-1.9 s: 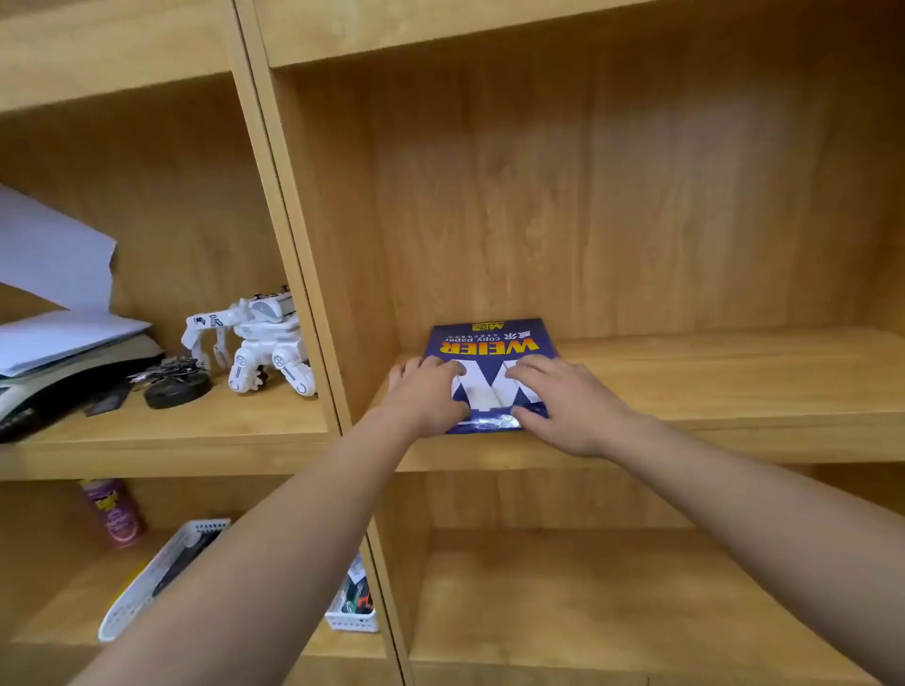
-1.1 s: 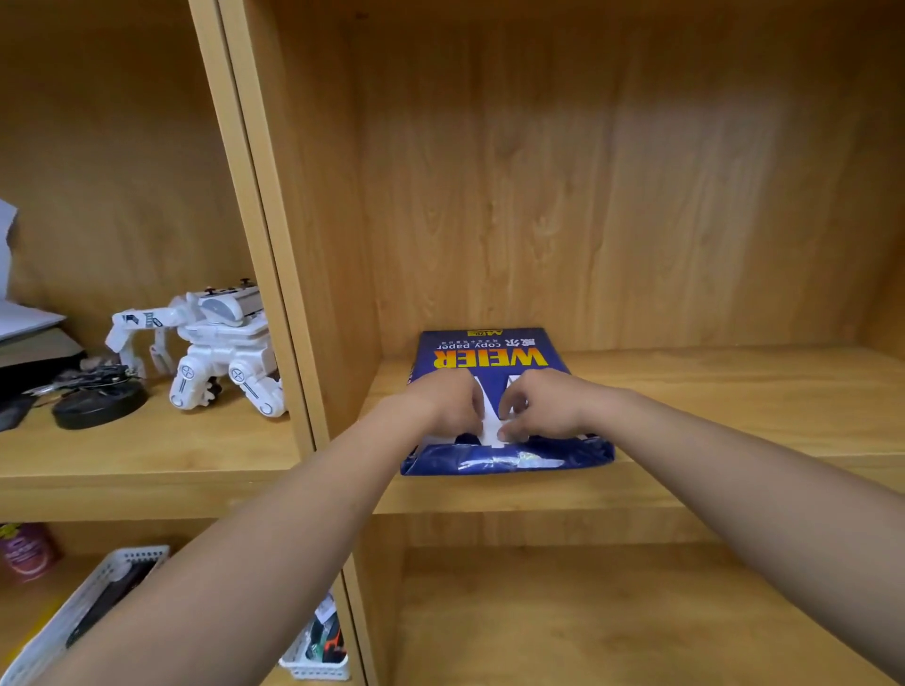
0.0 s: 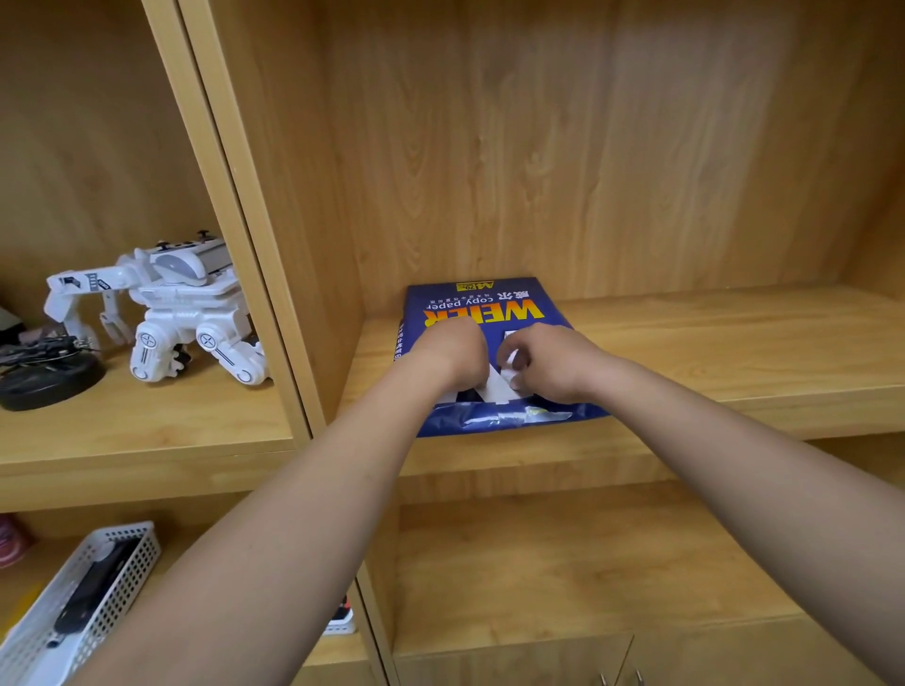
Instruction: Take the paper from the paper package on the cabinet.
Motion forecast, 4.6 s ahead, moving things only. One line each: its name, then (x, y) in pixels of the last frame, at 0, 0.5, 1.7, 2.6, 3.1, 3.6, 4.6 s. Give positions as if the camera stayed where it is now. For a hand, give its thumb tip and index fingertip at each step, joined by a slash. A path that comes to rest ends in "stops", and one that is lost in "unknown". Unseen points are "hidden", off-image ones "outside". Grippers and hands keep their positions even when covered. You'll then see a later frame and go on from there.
left hand: (476, 377)/(477, 375) (479, 386)/(482, 385) (485, 388)/(484, 381) (475, 388)/(485, 384) (466, 390)/(481, 402) (436, 412)/(449, 390) (444, 433)/(443, 432)
right hand: (513, 380)/(498, 373) (520, 366)/(511, 382) (522, 382)/(519, 398) (547, 457)/(546, 465) (552, 522)/(549, 521) (607, 576)/(590, 521) (586, 440)/(586, 405)

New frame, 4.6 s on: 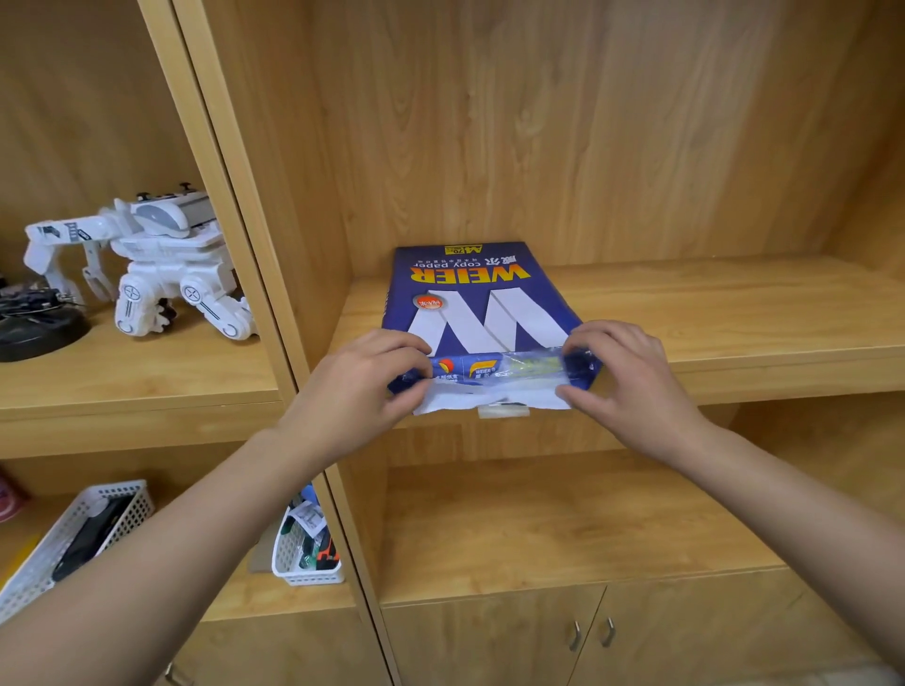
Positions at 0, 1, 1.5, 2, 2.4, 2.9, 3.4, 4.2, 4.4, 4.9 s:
left hand: (425, 381)/(424, 382) (417, 339)/(425, 337) (424, 380)/(433, 380) (390, 385)/(403, 354) (409, 392)/(424, 355) (435, 375)/(459, 357) (451, 373)/(458, 363) (452, 366)/(455, 366) (449, 361)/(454, 366) (454, 368)/(450, 365)
right hand: (563, 393)/(564, 359) (555, 338)/(562, 325) (560, 371)/(560, 374) (598, 385)/(590, 355) (578, 373)/(571, 349) (548, 364)/(532, 357) (537, 370)/(533, 365) (532, 364)/(525, 367) (536, 360)/(527, 367) (537, 358)/(529, 366)

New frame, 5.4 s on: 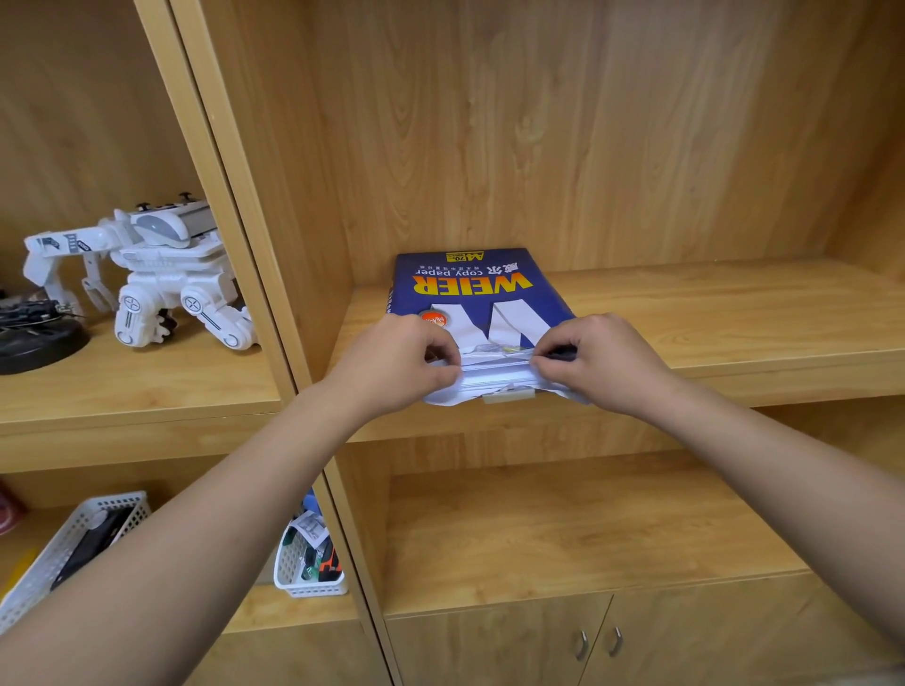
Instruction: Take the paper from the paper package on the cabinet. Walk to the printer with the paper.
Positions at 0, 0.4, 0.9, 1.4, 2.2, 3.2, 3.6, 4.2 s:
thin stack of white paper: hidden (495, 360) (498, 380) (507, 432) (519, 494) (508, 545) (525, 636) outside
left hand: (454, 369)/(456, 373) (455, 352)/(457, 357) (459, 398)/(453, 394) (389, 450)/(415, 436) (415, 557)/(428, 469) (387, 587)/(410, 472) (388, 653)/(420, 533) outside/(564, 652)
right hand: (542, 361)/(537, 371) (542, 368)/(535, 362) (564, 390)/(565, 394) (596, 496)/(593, 496) (644, 477)/(608, 448) (628, 576)/(603, 510) outside/(644, 617) outside

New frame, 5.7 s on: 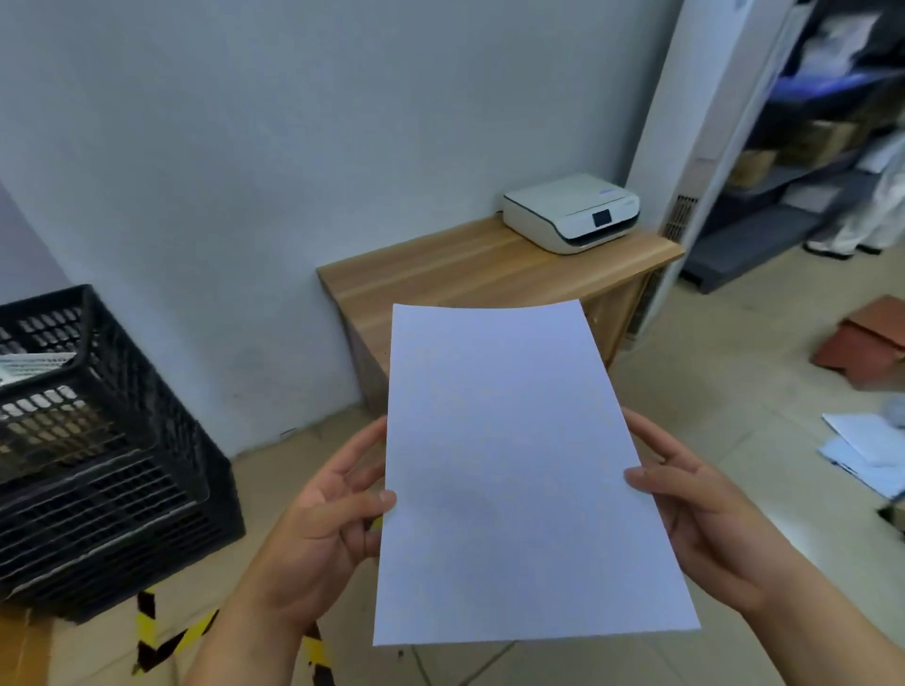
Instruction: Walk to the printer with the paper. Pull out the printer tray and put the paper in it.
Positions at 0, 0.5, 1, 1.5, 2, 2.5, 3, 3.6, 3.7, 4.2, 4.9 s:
thin stack of white paper: (512, 453) (666, 336) (697, 265) (692, 208) (692, 191) (697, 189) (707, 192) (715, 198) stops
light gray printer paper tray: hidden hidden hidden hidden hidden hidden (638, 210) (614, 236) stops
left hand: (397, 499)/(403, 424) (580, 351)/(592, 307) (639, 276)/(645, 246) (643, 217)/(641, 202) (651, 198)/(651, 187) (668, 196)/(658, 190) (656, 226)/(650, 228) (632, 249)/(619, 238) (633, 249)/(619, 239) (631, 247)/(617, 234) (630, 253)/(618, 245)
right hand: (624, 484)/(592, 416) (741, 373)/(733, 328) (757, 281)/(735, 265) (738, 216)/(728, 204) (731, 195)/(722, 187) (730, 184)/(716, 178) (731, 190)/(720, 185) (740, 195)/(731, 190) (740, 195)/(733, 189) (744, 196)/(738, 189) (747, 196)/(741, 190)

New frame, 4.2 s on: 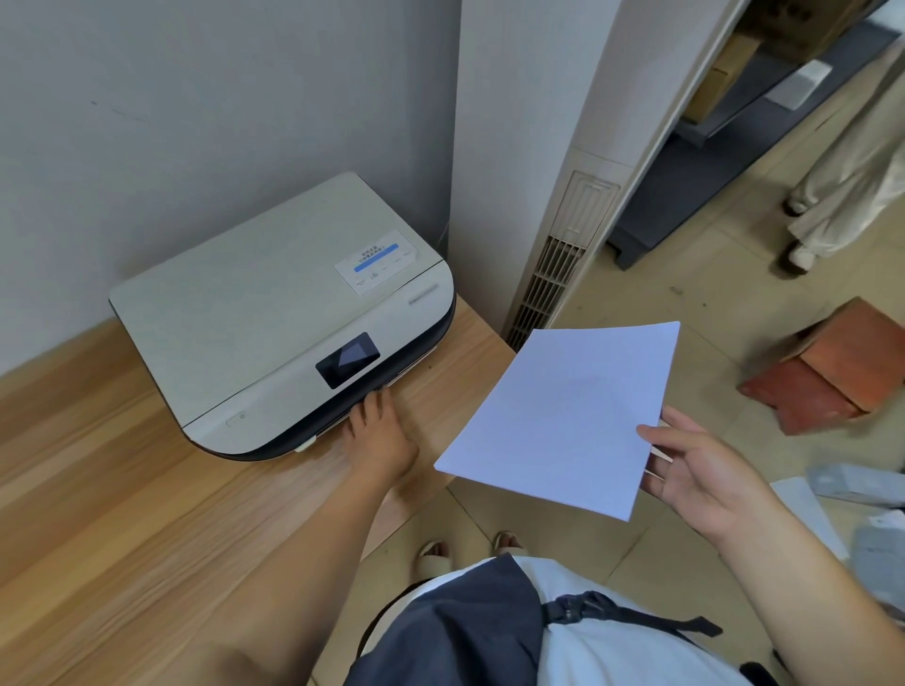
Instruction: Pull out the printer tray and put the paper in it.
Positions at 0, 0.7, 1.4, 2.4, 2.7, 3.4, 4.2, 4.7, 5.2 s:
thin stack of white paper: (571, 414) (578, 414) (596, 423) (671, 448) (693, 452) (555, 432) (452, 476) stops
light gray printer paper tray: (361, 412) (370, 404) (372, 403) (434, 447) (449, 454) (402, 417) stops
left hand: (398, 444)/(381, 388) (398, 452)/(386, 408) (403, 440)/(375, 404) (481, 546)/(458, 507) (510, 513)/(485, 479) (481, 498)/(474, 459) (409, 565)/(392, 526) (432, 557)/(400, 522) (443, 583)/(410, 544)
right hand: (634, 434)/(624, 399) (641, 435)/(632, 398) (660, 444)/(648, 406) (749, 456)/(716, 421) (773, 460)/(743, 426) (639, 427)/(609, 392) (512, 439)/(495, 428) (538, 455)/(513, 433) (549, 480)/(518, 453)

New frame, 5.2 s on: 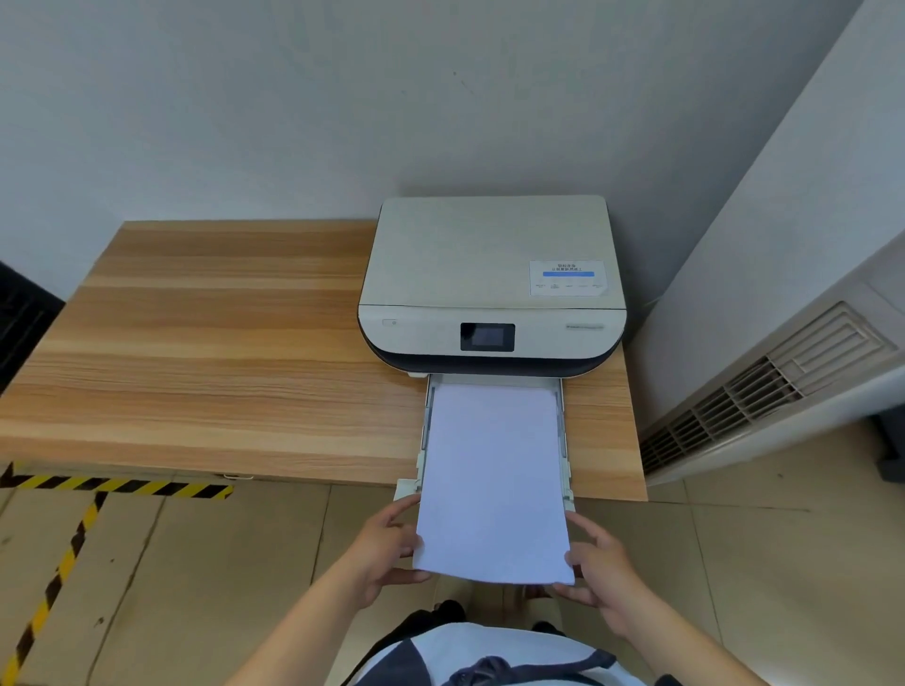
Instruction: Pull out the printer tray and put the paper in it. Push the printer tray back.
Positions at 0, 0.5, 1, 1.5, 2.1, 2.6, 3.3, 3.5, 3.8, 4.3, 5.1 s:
thin stack of white paper: (495, 478) (490, 447) (491, 444) (493, 425) stops
light gray printer paper tray: (493, 380) (493, 380) (493, 380) (493, 380) (488, 429) (490, 432) stops
left hand: (421, 545)/(423, 499) (422, 507)/(423, 475) (419, 513)/(424, 473) (425, 482)/(426, 454) (423, 469)/(435, 452) (451, 528)/(458, 484) (446, 540)/(444, 479) (435, 534)/(437, 478) (439, 531)/(435, 477) (416, 407)/(420, 413) (416, 386)/(433, 416)
right hand: (570, 563)/(563, 518) (563, 526)/(558, 499) (561, 524)/(559, 493) (551, 496)/(556, 471) (559, 500)/(556, 477) (539, 526)/(538, 477) (541, 541)/(552, 480) (539, 543)/(552, 481) (537, 536)/(549, 482) (572, 440)/(570, 429) (558, 392)/(546, 402)

